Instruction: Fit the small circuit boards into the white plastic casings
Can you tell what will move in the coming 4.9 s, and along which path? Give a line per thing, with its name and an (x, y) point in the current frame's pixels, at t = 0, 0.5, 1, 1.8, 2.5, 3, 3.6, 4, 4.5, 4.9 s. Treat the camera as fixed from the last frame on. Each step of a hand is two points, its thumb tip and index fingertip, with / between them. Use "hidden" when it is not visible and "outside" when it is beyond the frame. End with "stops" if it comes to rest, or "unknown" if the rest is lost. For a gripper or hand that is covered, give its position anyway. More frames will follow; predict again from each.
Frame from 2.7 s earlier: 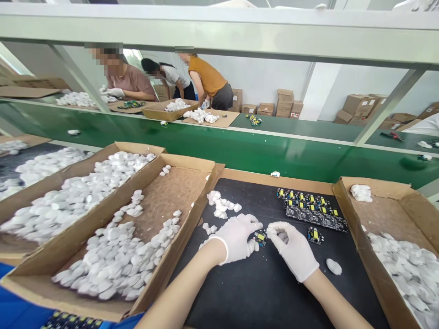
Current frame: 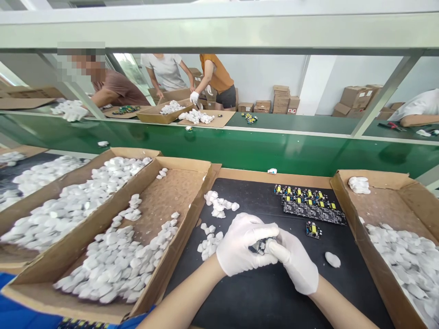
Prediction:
left hand: (275, 247)/(281, 236) (277, 249)/(280, 232) (277, 251)/(279, 228) (284, 261)/(278, 233) (276, 271)/(279, 233) (282, 274)/(281, 237) (282, 267)/(281, 231) (277, 256)/(279, 230) (279, 255)/(280, 229) (284, 257)/(280, 246)
right hand: (265, 238)/(261, 242) (269, 236)/(271, 247) (266, 238)/(255, 237) (263, 247)/(265, 248) (279, 256)/(268, 255) (274, 246)/(269, 266) (264, 245)/(262, 256) (272, 236)/(271, 252) (272, 236)/(274, 247) (268, 253)/(271, 250)

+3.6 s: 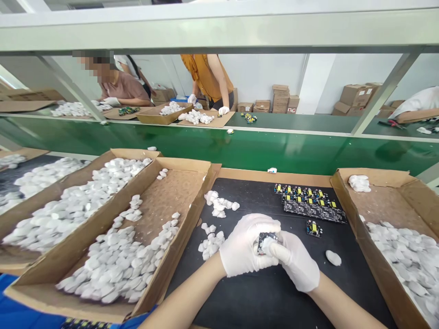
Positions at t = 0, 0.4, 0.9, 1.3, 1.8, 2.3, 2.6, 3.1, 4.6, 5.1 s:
small circuit board with yellow component: (265, 242) (263, 241) (263, 242) (265, 242) (266, 242) (265, 244) (265, 245) (267, 244) (267, 246) (268, 252)
left hand: (282, 265)/(281, 229) (277, 255)/(279, 229) (279, 253)/(280, 227) (284, 255)/(280, 244) (283, 267)/(282, 225) (283, 259)/(280, 229) (283, 251)/(279, 233) (283, 252)/(281, 230) (284, 265)/(284, 225) (276, 258)/(281, 248)
right hand: (264, 243)/(263, 254) (272, 235)/(271, 251) (272, 234)/(274, 246) (268, 251)/(271, 249) (274, 235)/(276, 252) (272, 237)/(268, 251) (267, 236)/(270, 248) (266, 235)/(266, 243) (274, 235)/(275, 250) (271, 243)/(273, 257)

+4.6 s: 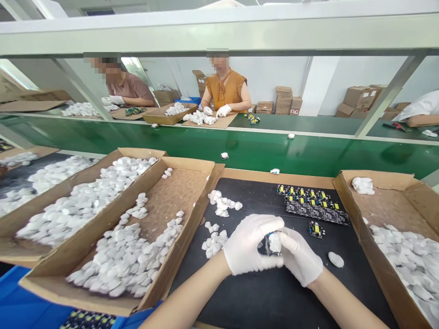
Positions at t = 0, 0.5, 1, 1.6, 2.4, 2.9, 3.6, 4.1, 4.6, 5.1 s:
small circuit board with yellow component: (270, 245) (270, 251) (267, 242) (266, 248) (270, 245) (270, 250) (231, 177) hidden hidden (283, 167)
white plastic casing: (275, 242) (274, 247) (272, 240) (271, 245) (276, 243) (274, 245) (232, 176) hidden hidden (285, 165)
left hand: (287, 265)/(287, 226) (278, 258)/(284, 248) (277, 248)/(282, 235) (280, 255)/(275, 252) (277, 246)/(281, 237) (276, 253)/(279, 230) (245, 207)/(236, 184) (242, 209)/(240, 201) (239, 203)/(237, 204) (229, 190)/(231, 190)
right hand: (278, 235)/(278, 250) (275, 242)/(276, 257) (276, 232)/(280, 252) (270, 251)/(270, 251) (272, 237)/(266, 242) (283, 229)/(273, 246) (249, 177)/(253, 180) unknown

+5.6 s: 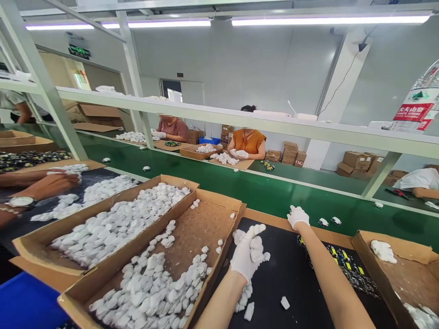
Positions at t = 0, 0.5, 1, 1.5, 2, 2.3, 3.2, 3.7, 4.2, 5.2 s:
white plastic casing: hidden hidden hidden (319, 293) (316, 304) (306, 297) (305, 316) (306, 319) (306, 316) (297, 302)
circuit board in white casing: (290, 213) (301, 216) (326, 223) (326, 223) (326, 223) (326, 223) hidden hidden hidden hidden
left hand: (257, 222)/(262, 228) (271, 236)/(270, 237) (287, 273)/(286, 252) (256, 259)/(269, 255) (244, 251)/(247, 254) (248, 242)/(248, 242) (243, 320)/(258, 310) (259, 315)/(265, 313) (242, 319)/(246, 297) (227, 307)/(227, 294)
right hand: (288, 214)/(291, 210) (293, 212)/(297, 210) (280, 256)/(275, 254) (313, 269)/(300, 268) (305, 279)/(297, 275) (303, 281)/(292, 281) (298, 292)/(283, 279) (295, 298)/(285, 292) stops

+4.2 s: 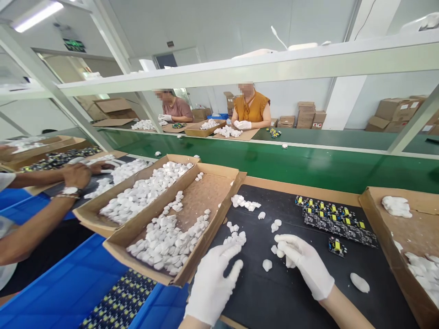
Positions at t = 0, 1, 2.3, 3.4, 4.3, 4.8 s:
small circuit board with yellow component: (337, 246) (337, 246) (337, 246) (337, 246) (342, 250) (306, 233)
white plastic casing: (289, 260) (283, 249) (278, 249) (280, 264) stops
left hand: (235, 259)/(239, 245) (225, 251)/(225, 242) (252, 273)/(260, 266) (267, 279)/(267, 250) (331, 258)/(344, 249) (306, 244)/(308, 226)
right hand: (279, 243)/(275, 239) (280, 245)/(276, 240) (282, 246)/(272, 245) (277, 255)/(271, 262) (273, 283)/(278, 286) (282, 262)/(275, 261)

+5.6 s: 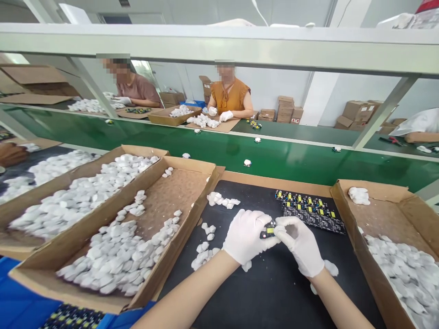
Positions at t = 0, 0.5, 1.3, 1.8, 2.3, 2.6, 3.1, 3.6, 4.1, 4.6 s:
small circuit board with yellow component: (269, 230) (270, 234) (274, 240) (274, 244) (277, 245) (277, 246) (275, 243) (273, 242) (268, 241) (271, 235)
white plastic casing: (280, 231) (277, 238) (281, 246) (282, 244) (282, 248) (282, 247) (282, 246) (278, 244) (275, 244) (277, 241)
left hand: (277, 232)/(270, 221) (279, 242)/(277, 228) (284, 253)/(288, 233) (284, 248)/(286, 240) (283, 245)/(288, 234) (283, 251)/(287, 235) (286, 259)/(287, 235) (284, 268)/(283, 232) (277, 268)/(282, 232) (282, 250)/(284, 225)
right hand: (276, 231)/(279, 224) (269, 235)/(268, 224) (282, 232)/(279, 244) (273, 242)/(272, 241) (278, 234)/(275, 243) (276, 236)/(273, 244) (276, 240)/(268, 236) (277, 247)/(272, 250) (272, 245)/(268, 253) (281, 232)/(276, 246)

